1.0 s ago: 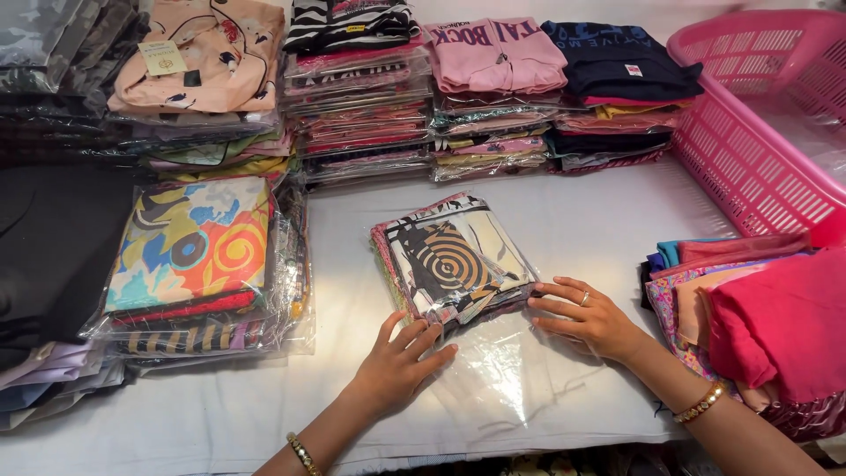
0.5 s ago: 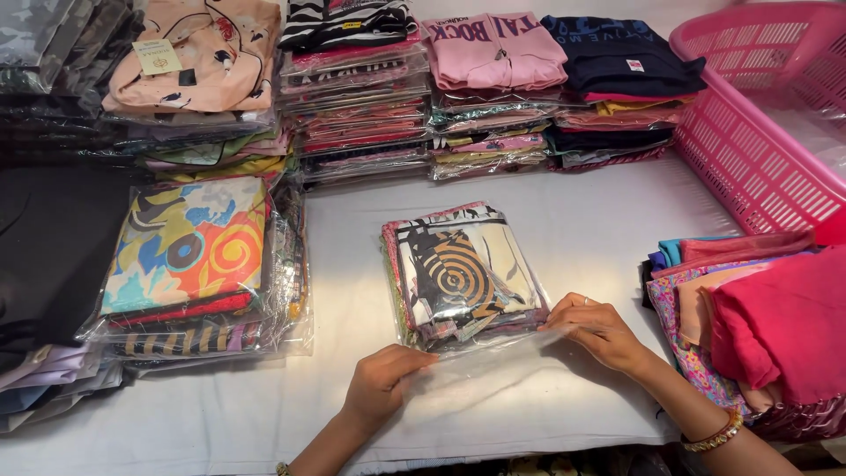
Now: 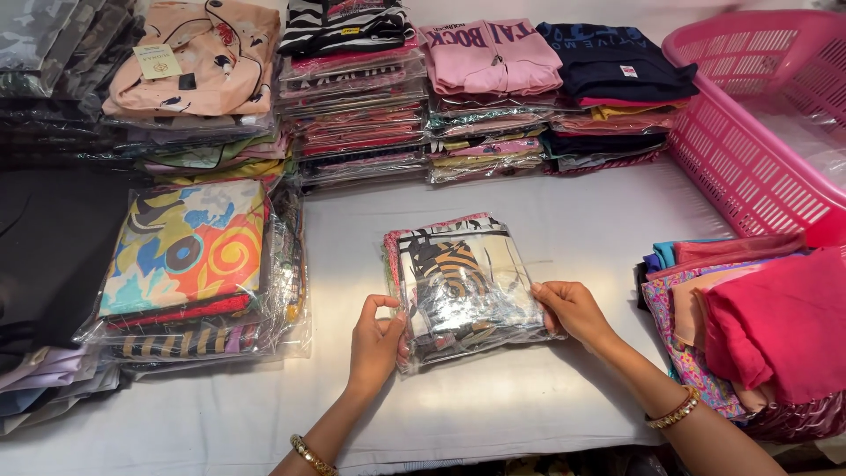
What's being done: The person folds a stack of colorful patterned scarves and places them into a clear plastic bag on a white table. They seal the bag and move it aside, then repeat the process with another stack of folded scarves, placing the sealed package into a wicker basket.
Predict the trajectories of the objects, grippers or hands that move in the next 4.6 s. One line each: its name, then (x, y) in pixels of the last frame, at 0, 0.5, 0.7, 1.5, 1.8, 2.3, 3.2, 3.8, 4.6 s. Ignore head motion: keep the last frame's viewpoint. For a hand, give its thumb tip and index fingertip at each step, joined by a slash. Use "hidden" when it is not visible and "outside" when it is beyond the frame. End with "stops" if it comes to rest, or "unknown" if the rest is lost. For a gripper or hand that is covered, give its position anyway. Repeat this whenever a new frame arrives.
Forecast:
clear plastic bag of folded scarves: (465, 291) (460, 292) (458, 295) (469, 312) (468, 293) (453, 316) (152, 212) (159, 255) (41, 274)
left hand: (403, 313)/(400, 310) (466, 381)/(483, 324) (444, 366)/(472, 313) (416, 372)/(437, 324) (389, 231)/(383, 202) (404, 305)/(365, 266) (100, 191)/(72, 141) (208, 202)/(179, 168) (241, 395)/(277, 344)
right hand: (536, 286)/(543, 314) (539, 286)/(552, 260) (520, 331)/(514, 308) (527, 329)/(518, 296) (535, 210)/(557, 166) (504, 285)/(522, 251) (235, 189)/(255, 180) (277, 239)/(301, 207) (394, 328)/(388, 280)

